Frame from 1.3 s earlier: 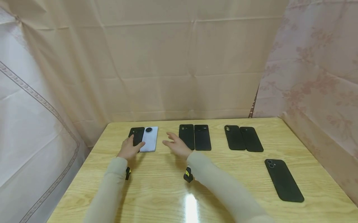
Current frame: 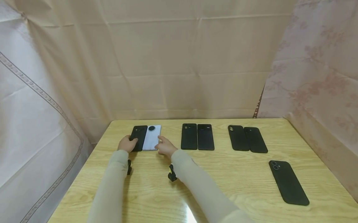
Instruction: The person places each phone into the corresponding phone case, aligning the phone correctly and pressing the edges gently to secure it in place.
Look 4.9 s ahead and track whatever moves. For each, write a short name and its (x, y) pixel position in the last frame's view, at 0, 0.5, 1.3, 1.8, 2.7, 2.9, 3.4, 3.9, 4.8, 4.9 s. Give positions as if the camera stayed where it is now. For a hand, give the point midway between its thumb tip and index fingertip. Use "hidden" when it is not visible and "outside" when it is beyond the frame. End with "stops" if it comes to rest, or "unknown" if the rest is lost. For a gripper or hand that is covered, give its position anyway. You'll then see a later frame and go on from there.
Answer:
black phone case with round camera cutout: (138, 138) (138, 140) (139, 147) (140, 152) (144, 161) (146, 162) (150, 166) (156, 170) (171, 175) (173, 176)
white phone with round camera: (152, 138) (152, 140) (155, 146) (157, 152) (162, 160) (164, 161) (168, 164) (176, 169) (190, 175) (193, 176)
left hand: (133, 137) (132, 139) (134, 147) (135, 152) (139, 161) (139, 162) (143, 164) (151, 168) (164, 174) (166, 175)
right hand: (157, 142) (159, 143) (163, 151) (167, 155) (169, 163) (171, 164) (176, 166) (184, 167) (198, 172) (200, 172)

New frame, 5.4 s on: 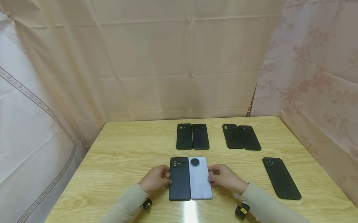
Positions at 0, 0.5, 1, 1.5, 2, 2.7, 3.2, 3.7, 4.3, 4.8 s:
black phone case with round camera cutout: (180, 178) (188, 180) stops
white phone with round camera: (200, 178) (208, 180) stops
left hand: (172, 177) (180, 177) (181, 174) stops
right hand: (208, 173) (218, 174) (218, 171) (218, 171) (219, 170) (221, 169) (223, 169) (220, 169) (216, 169) (215, 170)

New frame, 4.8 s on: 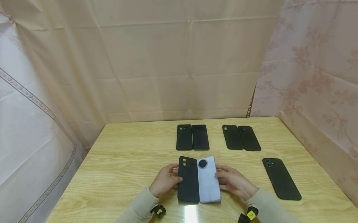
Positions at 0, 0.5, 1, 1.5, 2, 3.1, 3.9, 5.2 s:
black phone case with round camera cutout: (188, 179) (189, 178) (184, 174) (182, 165) (182, 155) (184, 146) (198, 149) (199, 150)
white phone with round camera: (209, 179) (209, 179) (208, 175) (210, 163) (210, 153) (208, 147) (210, 149) hidden
left hand: (182, 172) (182, 169) (178, 165) (173, 156) (172, 147) (174, 138) (186, 141) (188, 142)
right hand: (215, 170) (216, 172) (216, 167) (218, 155) (217, 144) (212, 139) (207, 139) (206, 140)

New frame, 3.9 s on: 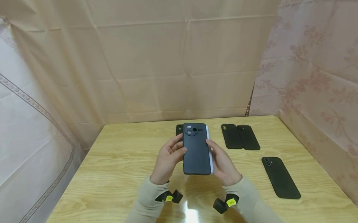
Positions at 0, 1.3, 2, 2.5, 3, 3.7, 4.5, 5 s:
black phone case with round camera cutout: (196, 149) (198, 150) (196, 151) (194, 155) (193, 156) (193, 155) (193, 155) (200, 149)
left hand: (185, 141) (187, 142) (183, 136) (183, 132) (182, 132) (182, 132) (182, 132) (187, 138)
right hand: (205, 139) (205, 139) (203, 141) (200, 143) (199, 144) (197, 144) (198, 144) (205, 139)

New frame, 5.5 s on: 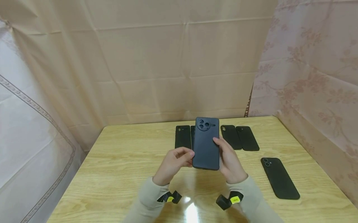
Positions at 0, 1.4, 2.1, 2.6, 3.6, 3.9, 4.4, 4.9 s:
black phone case with round camera cutout: (206, 143) (211, 140) (201, 138) (196, 143) (198, 145) (201, 141) stops
left hand: (195, 154) (203, 156) (188, 149) (178, 146) (173, 143) (178, 146) (181, 150) (181, 152)

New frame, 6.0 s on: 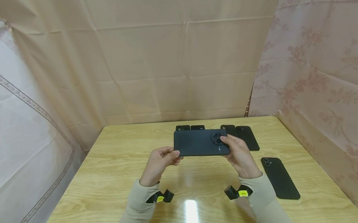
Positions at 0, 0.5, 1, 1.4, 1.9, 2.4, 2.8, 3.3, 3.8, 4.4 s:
black phone case with round camera cutout: (201, 142) (201, 143) (201, 143) (201, 142) (196, 145) (194, 146) (191, 144) (187, 142) stops
left hand: (181, 152) (181, 154) (180, 153) (179, 151) (175, 143) (173, 144) (170, 142) stops
right hand: (219, 136) (219, 137) (219, 136) (218, 135) (214, 137) (211, 139) (210, 140) (207, 142) stops

